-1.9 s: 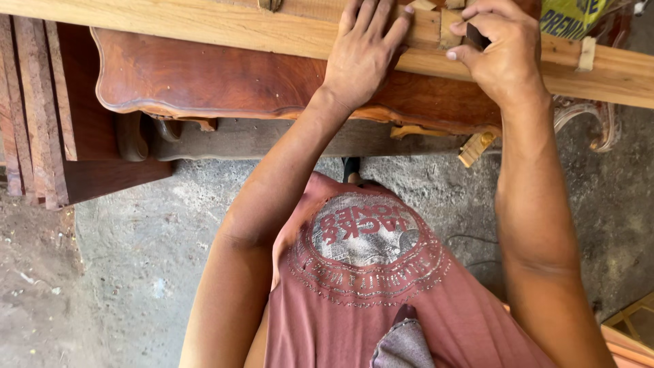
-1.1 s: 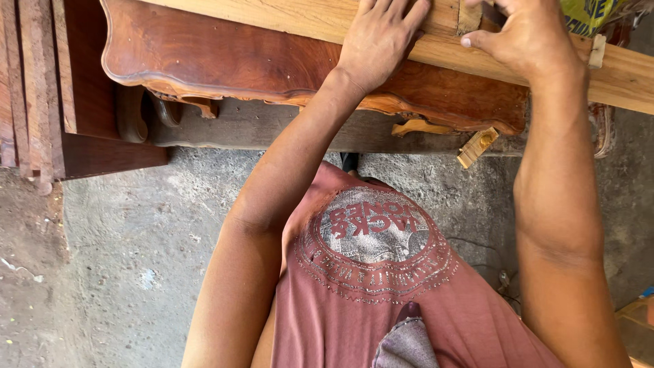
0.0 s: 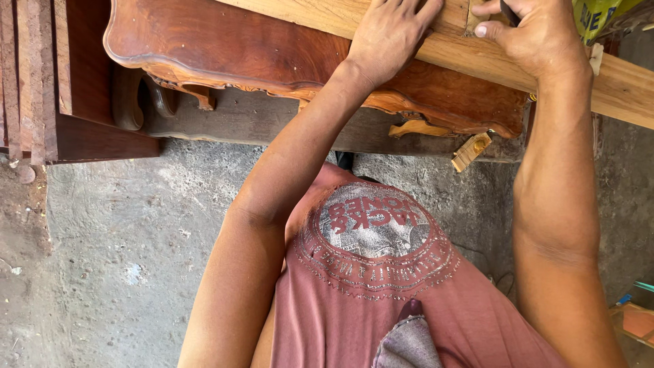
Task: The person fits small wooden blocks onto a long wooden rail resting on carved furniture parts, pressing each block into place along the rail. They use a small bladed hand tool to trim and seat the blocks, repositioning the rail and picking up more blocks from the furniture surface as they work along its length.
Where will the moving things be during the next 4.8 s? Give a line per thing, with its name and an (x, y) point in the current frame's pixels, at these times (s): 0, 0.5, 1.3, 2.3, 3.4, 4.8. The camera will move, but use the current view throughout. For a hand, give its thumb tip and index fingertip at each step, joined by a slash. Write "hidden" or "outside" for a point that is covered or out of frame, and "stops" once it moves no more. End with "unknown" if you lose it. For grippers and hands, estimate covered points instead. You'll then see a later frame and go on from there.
small dark metal blade: (509, 13) (499, 5) (515, 63) (383, 22) hidden (523, 139)
small square wooden block: (477, 18) (471, 8) (496, 29) stops
thin wooden block: outside outside outside (361, 27) (478, 67) (499, 123)
small rough wooden block: hidden hidden outside outside outside (426, 46)
left hand: (421, 27)/outside (417, 18)/outside (395, 53)/outside (322, 44)/outside (318, 70)/outside (422, 46)/(419, 43)
right hand: (480, 32)/(480, 13) (470, 26)/(472, 6) (492, 70)/(514, 48) (353, 38)/outside (451, 79)/(492, 20) (488, 125)/(524, 100)

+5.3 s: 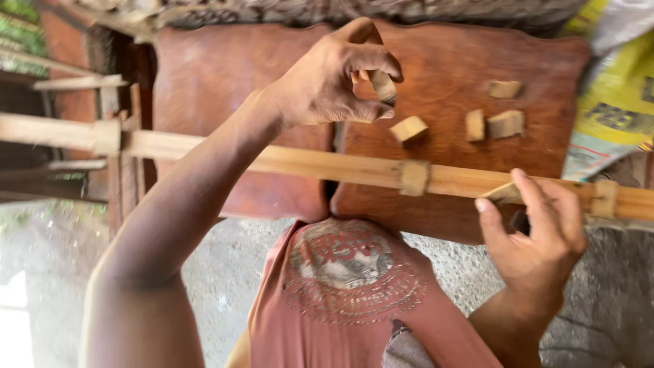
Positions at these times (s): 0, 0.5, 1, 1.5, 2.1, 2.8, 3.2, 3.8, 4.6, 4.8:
small dark metal blade: (519, 221) (481, 195) (330, 153) (331, 137) (361, 143) (373, 144) (376, 151) (373, 149) (368, 147) (366, 148)
thin wooden block: (502, 192) (448, 171) (308, 145) (307, 137) (331, 133) (346, 136) (343, 134) (345, 136) stops
small rough wooden block: (382, 87) (252, 146) (234, 82) (260, 84) (279, 85) (298, 90) (292, 91) (286, 92) stops
left hand: (377, 114)/(389, 75) (288, 137)/(271, 125) (269, 67)/(253, 62) (291, 71)/(275, 57) (305, 73)/(290, 61) (319, 81)/(302, 61) (315, 82)/(297, 57) (312, 84)/(294, 66) stops
right hand: (481, 198)/(517, 177) (445, 187)/(466, 159) (311, 161)/(307, 123) (317, 157)/(309, 109) (341, 152)/(339, 122) (356, 157)/(351, 126) (350, 164)/(352, 122) (351, 158)/(352, 118) (354, 159)/(344, 117) (350, 161)/(342, 111)

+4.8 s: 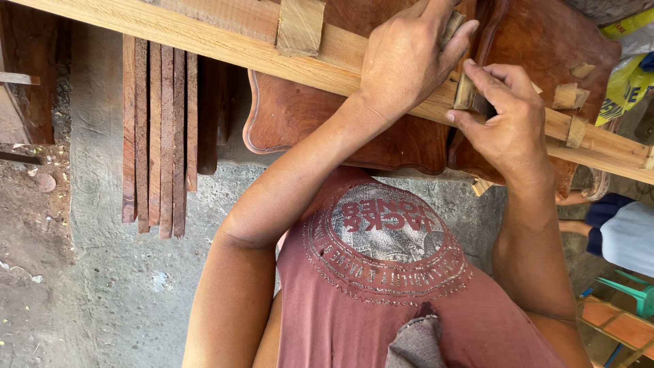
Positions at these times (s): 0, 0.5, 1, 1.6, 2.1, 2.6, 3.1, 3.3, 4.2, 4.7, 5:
small dark metal blade: (483, 106) (500, 112) (523, 109) (510, 112) (491, 112) (530, 158) (611, 218) (595, 234) (589, 193) (528, 166) (485, 147)
thin wooden block: (464, 90) (465, 91) (485, 89) (469, 90) (464, 89) (458, 92) stops
small rough wooden block: (452, 28) (454, 28) (456, 30) (454, 32) (451, 31) (433, 35) (564, 67) (569, 71) (590, 87) stops
thick angled wooden block: (523, 94) (523, 94) (523, 94) (523, 94) (523, 94) (523, 94) (523, 94) (523, 94) (463, 90) (547, 68) (547, 68)
left hand: (471, 25)/(452, 3) (473, 26)/(455, 4) (476, 27)/(460, 1) (473, 31)/(459, 1) (469, 28)/(454, 4) (411, 25)/outside (501, 68)/(505, 51) (454, 61)/(456, 54) (438, 90)/(444, 61) (562, 94)/(566, 83) (480, 117)/(476, 111)
right hand: (445, 118)/(471, 64) (459, 118)/(479, 79) (475, 114)/(502, 77) (460, 123)/(489, 80) (449, 113)/(469, 84) (516, 167)/(539, 139) (604, 214)/(610, 213) (587, 237)/(592, 227) (584, 193)/(594, 185) (530, 174)/(531, 164) (530, 154)/(529, 142)

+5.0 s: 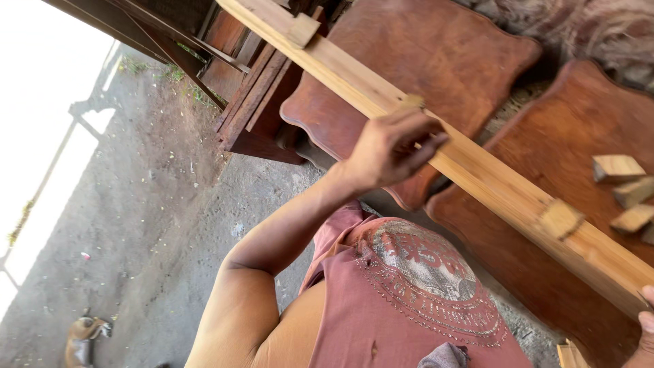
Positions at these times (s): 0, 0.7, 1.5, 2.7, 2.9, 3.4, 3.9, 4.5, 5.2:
small dark metal blade: (483, 203) (341, 72) (497, 248) outside (617, 292) (466, 183) (420, 168) (424, 83) (396, 67)
large wooden wedge block: (302, 30) (299, 34) (461, 173) outside (611, 245) (424, 128) (376, 110) (390, 46) (422, 57)
thick angled wooden block: (617, 169) (617, 169) (617, 169) (531, 62) (357, 35) (352, 52) (356, 58) (354, 57) (344, 50)
left hand: (441, 140)/(438, 134) (348, 78)/(346, 27) (346, 91)/(351, 38) (494, 98)/(535, 37) (354, 65)/(369, 11) (353, 73)/(374, 42) (355, 74)/(376, 52) (357, 86)/(371, 37) (355, 82)/(358, 33)
right hand: (640, 313)/(644, 296) (334, 82)/(342, 30) (474, 223)/(524, 203) (612, 310)/outside (585, 266)/(584, 267) (448, 173)/(481, 132) (408, 159)/(434, 119) (422, 89)/(434, 43) (443, 60)/(455, 29)

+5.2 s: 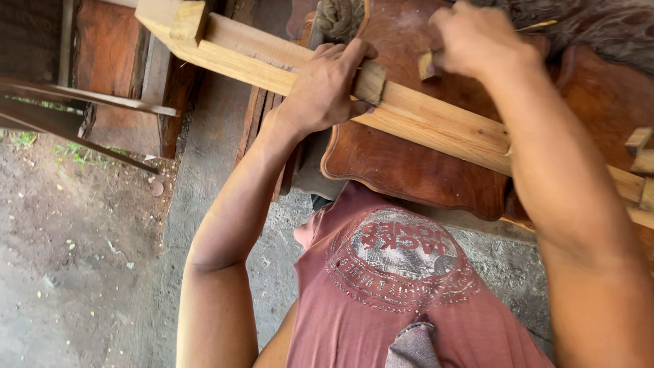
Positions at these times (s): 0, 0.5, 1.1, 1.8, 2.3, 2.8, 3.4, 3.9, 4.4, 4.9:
small dark metal blade: (436, 90) (407, 82) hidden hidden (419, 83) (402, 81) (416, 76) (425, 83) (420, 93) (430, 97)
thick angled wooden block: (370, 83) (383, 74) (375, 76) (390, 75) (369, 69) (377, 82) (384, 82) (391, 87) (386, 85) (400, 86)
left hand: (370, 109)/(370, 57) (367, 115)/(366, 37) (372, 112)/(362, 51) (368, 84)/(373, 57) (353, 88)/(362, 76) (366, 111)/(360, 44) (387, 111)/(376, 53) (376, 115)/(374, 47) (379, 112)/(369, 42) (400, 107)/(394, 44)
right hand: (433, 59)/(435, 26) (388, 98)/(389, 56) (370, 83)/(376, 55) (399, 79)/(406, 59) (387, 104)/(401, 67) (382, 107)/(379, 47) (388, 106)/(387, 57) (397, 111)/(399, 69) (393, 108)/(388, 62) (398, 114)/(404, 64)

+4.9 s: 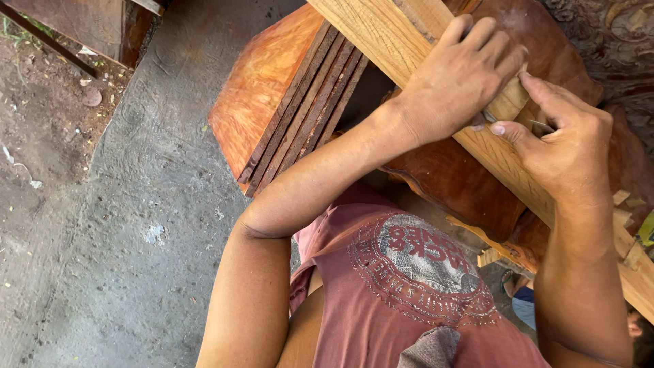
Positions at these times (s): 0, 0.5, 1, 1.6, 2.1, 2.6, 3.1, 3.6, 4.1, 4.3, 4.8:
small dark metal blade: (542, 126) (523, 141) (505, 156) (544, 177) (503, 131) (518, 137) (529, 106) (549, 143) (554, 147) (546, 151) (549, 150)
thick angled wooden block: (510, 99) (509, 101) (508, 113) (487, 73) (477, 72) (487, 75) (504, 90) (525, 111) (525, 113) (524, 117) (524, 125)
left hand: (482, 117)/(519, 48) (486, 106)/(524, 46) (509, 132)/(491, 91) (461, 95)/(520, 58) (469, 70)/(489, 64) (445, 99)/(511, 29) (460, 78)/(478, 56) (490, 98)/(495, 84) (492, 102)/(495, 85) (490, 103)/(491, 85) (501, 105)/(518, 75)
right hand: (491, 128)/(528, 77) (493, 128)/(529, 82) (487, 139)/(535, 135) (521, 167)/(560, 144) (489, 135)/(532, 111) (496, 138)/(542, 112) (488, 118)/(529, 74) (502, 140)/(548, 91) (510, 138)/(541, 88) (510, 140)/(537, 92) (499, 148)/(539, 101)

